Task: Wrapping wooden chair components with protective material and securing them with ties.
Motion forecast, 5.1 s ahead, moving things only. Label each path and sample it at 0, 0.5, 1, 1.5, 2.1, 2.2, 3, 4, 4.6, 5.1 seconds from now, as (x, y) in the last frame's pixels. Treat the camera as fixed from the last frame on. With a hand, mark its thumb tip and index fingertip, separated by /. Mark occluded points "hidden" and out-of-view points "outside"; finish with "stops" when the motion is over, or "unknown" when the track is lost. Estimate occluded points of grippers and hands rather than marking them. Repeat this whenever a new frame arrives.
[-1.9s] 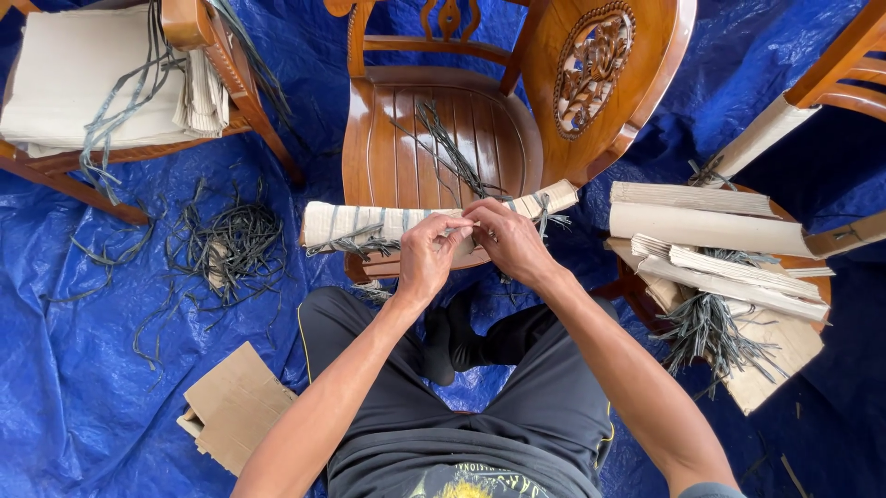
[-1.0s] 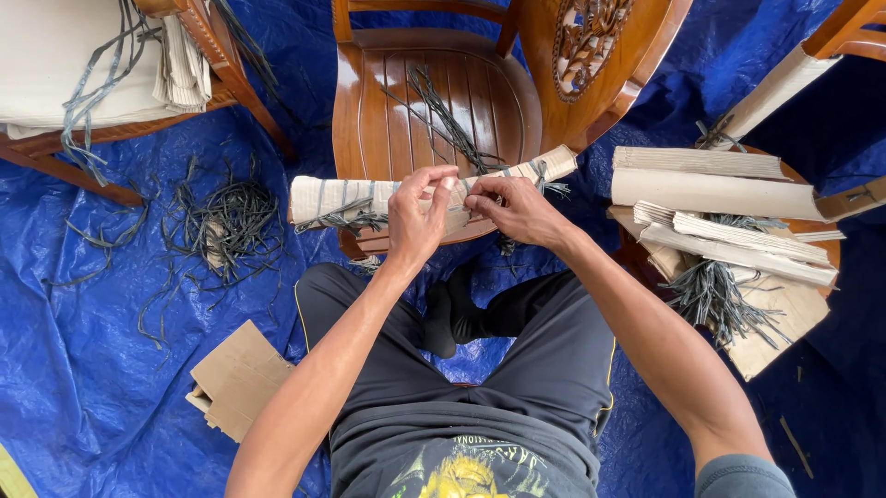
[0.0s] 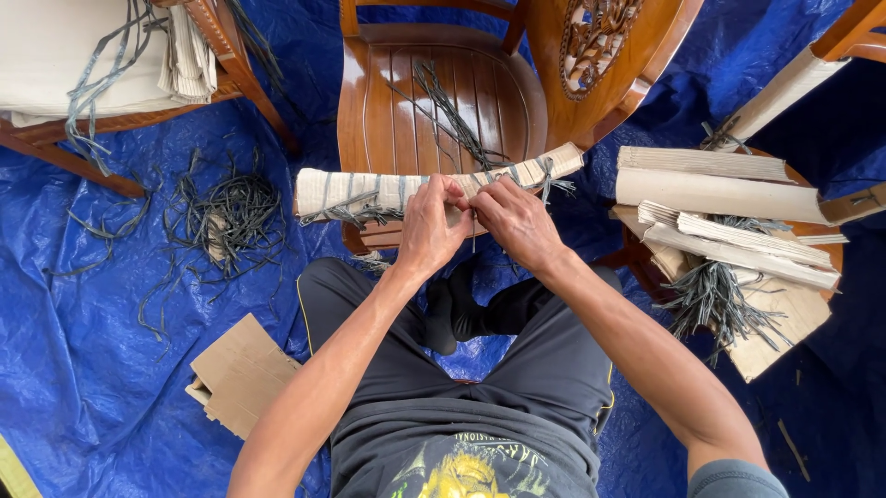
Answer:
left hand: (468, 213)/(459, 194) (462, 226)/(459, 222) (479, 233)/(477, 230) (483, 237)/(483, 231) (481, 239)/(477, 236) (479, 242)/(478, 238) (477, 207)/(464, 193) (474, 216)/(472, 195) (474, 207)/(481, 196) (473, 208)/(467, 204)
right hand: (478, 217)/(479, 207) (488, 195)/(488, 187) (483, 176)/(486, 172) (479, 200)/(483, 190) (484, 196)/(485, 194) (481, 197)/(483, 196) (475, 210)/(475, 206) (486, 220)/(485, 215) (484, 212)/(491, 206) (485, 212)/(494, 207)

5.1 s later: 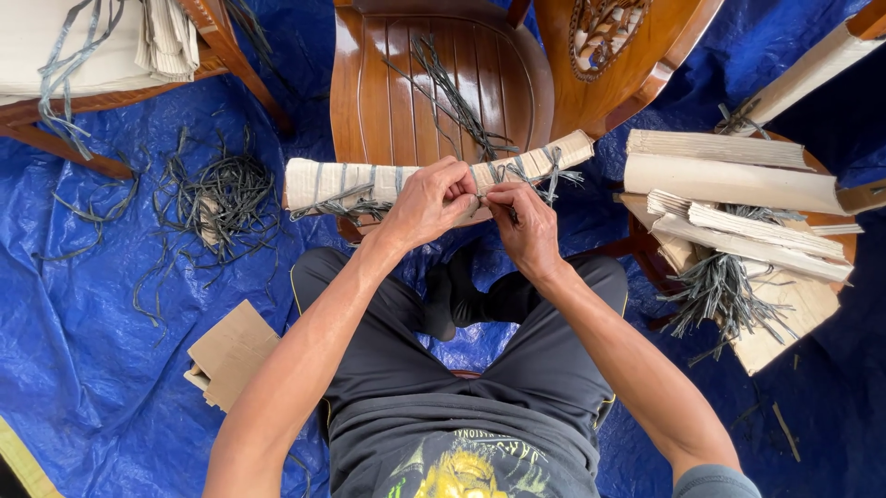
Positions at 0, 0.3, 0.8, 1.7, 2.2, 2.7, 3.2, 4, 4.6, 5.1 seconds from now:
grey raffia tie: hidden hidden hidden hidden (454, 90) (534, 13) (548, 237) (533, 199) (554, 183) (546, 178)
left hand: (472, 198)/(466, 194) (458, 181)/(451, 184) (425, 131)/(415, 124) (405, 137)/(388, 151) (403, 140)/(389, 155) (406, 134)/(390, 144) (455, 115)/(445, 118) (551, 176)/(541, 148) (570, 156)/(534, 129) (552, 133)/(542, 110)
right hand: (486, 201)/(494, 196) (486, 214)/(493, 209) (536, 144)/(542, 134) (449, 148)/(451, 141) (475, 92)/(476, 88) (558, 62)/(551, 76) (550, 273)/(541, 275) (534, 209)/(523, 208) (548, 182)/(548, 173) (554, 184)/(550, 187)

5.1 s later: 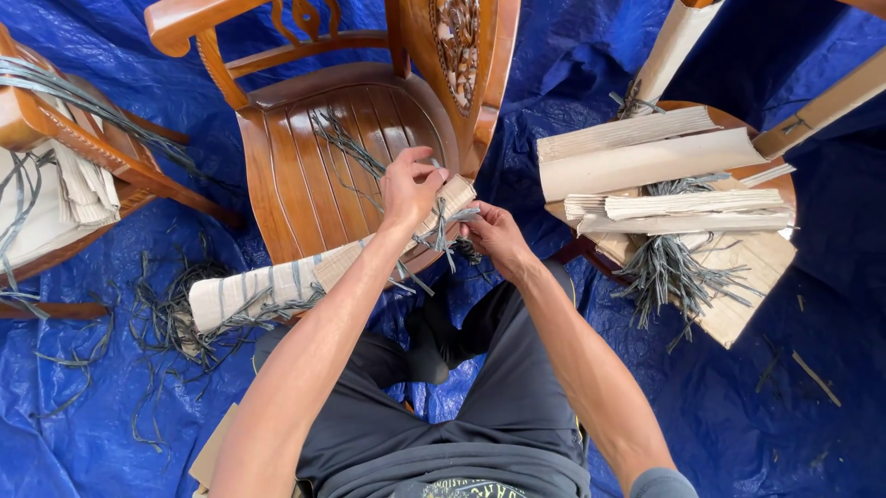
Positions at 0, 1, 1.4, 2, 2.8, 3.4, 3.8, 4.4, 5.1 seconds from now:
grey raffia tie: (454, 213) (449, 188) (465, 190) (482, 187) (470, 190) (466, 196) (451, 186) (472, 196) (465, 187)
left hand: (442, 171)/(428, 151) (453, 184)/(453, 153) (468, 201)/(478, 181) (473, 199)/(480, 182) (461, 191)/(458, 186) (457, 176)/(452, 177) (428, 148)/(430, 151) (459, 198)/(457, 193) (460, 194)/(459, 188)
right hand: (465, 215)/(461, 220) (483, 218)/(485, 220) (477, 191)/(474, 187) (474, 194)/(469, 189) (472, 202)/(473, 190) (474, 204)/(480, 199) (469, 211)/(474, 213) (463, 185)/(467, 183) (464, 183)/(465, 188)

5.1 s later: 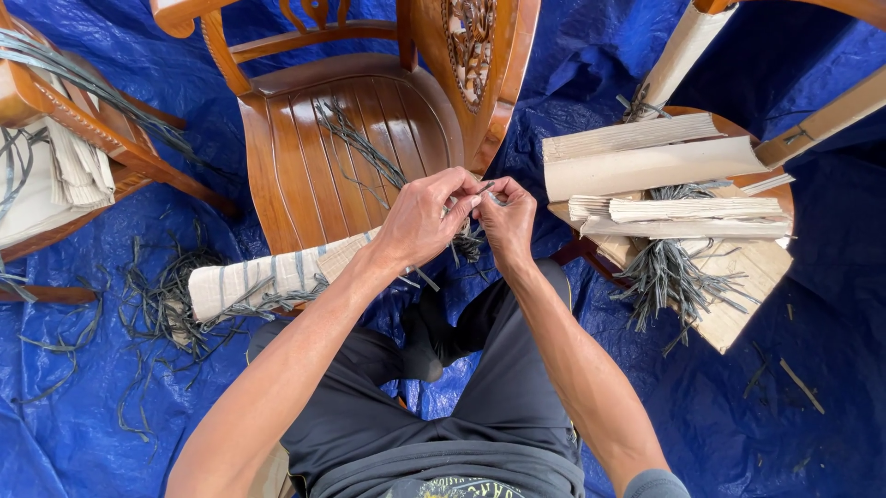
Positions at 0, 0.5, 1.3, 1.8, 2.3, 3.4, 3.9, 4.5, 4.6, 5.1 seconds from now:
left hand: (477, 198)/(476, 192) (478, 199)/(475, 194) (470, 200)/(466, 191) (477, 206)/(471, 196) (485, 205)/(482, 196) (484, 198)/(481, 191) (492, 189)/(492, 179) (467, 192)/(467, 187) (470, 196)/(474, 188) (474, 197)/(469, 196)
right hand: (477, 188)/(478, 193) (477, 187)/(475, 188) (480, 187)/(471, 195) (484, 200)/(483, 195) (507, 190)/(503, 193) (484, 188)/(480, 184) (478, 199)/(473, 199) (489, 192)/(484, 199) (487, 196)/(484, 198) (480, 198)/(488, 191)

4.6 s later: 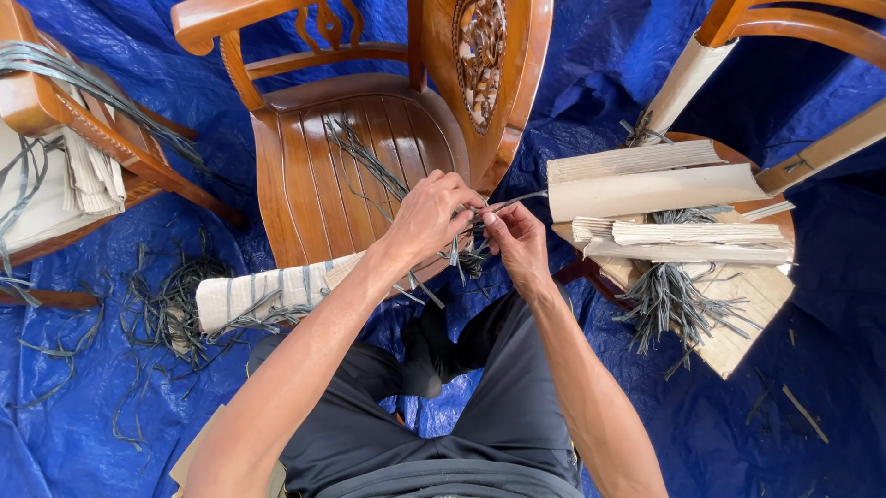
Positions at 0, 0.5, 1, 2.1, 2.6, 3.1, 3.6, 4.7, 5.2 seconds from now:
bundle of grey raffia ties: (371, 165) (371, 165) (371, 165) (371, 165) (371, 165) (371, 165) (371, 165) (381, 185) (367, 183)
grey raffia tie: (491, 208) (484, 215) (489, 224) (477, 223) (470, 211) stops
left hand: (471, 214)/(474, 207) (474, 216)/(470, 214) (472, 208)/(479, 205) (460, 198)/(460, 189) (290, 261)/(273, 248) (298, 256)/(293, 264) (343, 217)/(331, 204) (398, 175)/(374, 166) (394, 172)/(372, 175)
right hand: (487, 214)/(485, 216) (481, 217)/(489, 210) (485, 213)/(493, 213) (481, 279)/(484, 286) (516, 223)/(519, 217) (523, 72)/(551, 30) (545, 15)/(560, 17) (535, 42)/(544, 8) (530, 35)/(541, 17)

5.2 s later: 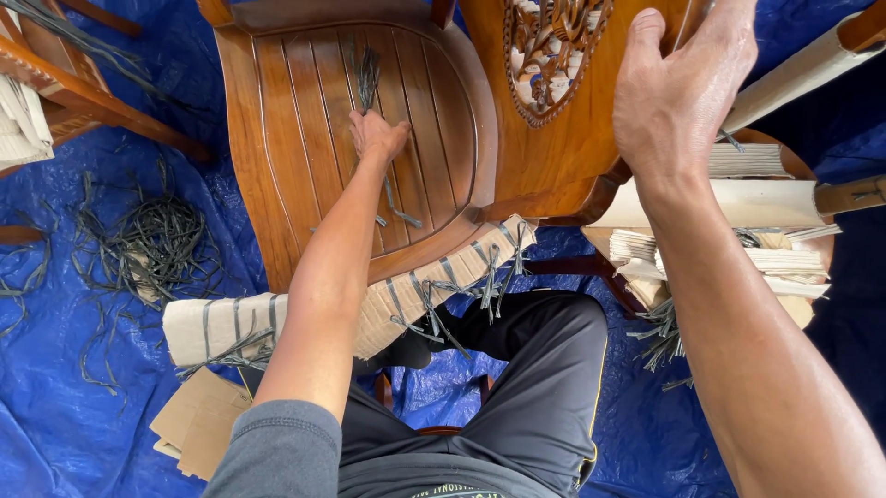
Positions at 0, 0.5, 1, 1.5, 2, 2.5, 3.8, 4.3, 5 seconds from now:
carved wooden armchair: (442, 126) (445, 129) (443, 123) (442, 122) (434, 110) (417, 156) (417, 156) (377, 113) (429, 159)
bundle of grey raffia ties: (374, 136) (376, 127) (358, 124) (360, 132) (390, 81) (348, 285) (753, 131) outside (738, 174)
left hand: (407, 125)/(379, 123) (377, 99)/(365, 95) (364, 103)/(335, 89) (362, 134)/(350, 131) (399, 53)/(398, 44) (374, 291)/(397, 280) (204, 330)/(185, 319) (211, 266)/(208, 251) (199, 260)/(203, 240)
right hand: (661, 18)/outside (664, 16)/(689, 6) (669, 27)/(695, 2) (662, 32)/outside outside (413, 320)/(389, 271) (717, 104)/(717, 97) (638, 16)/(672, 6) (683, 181)/(721, 178)

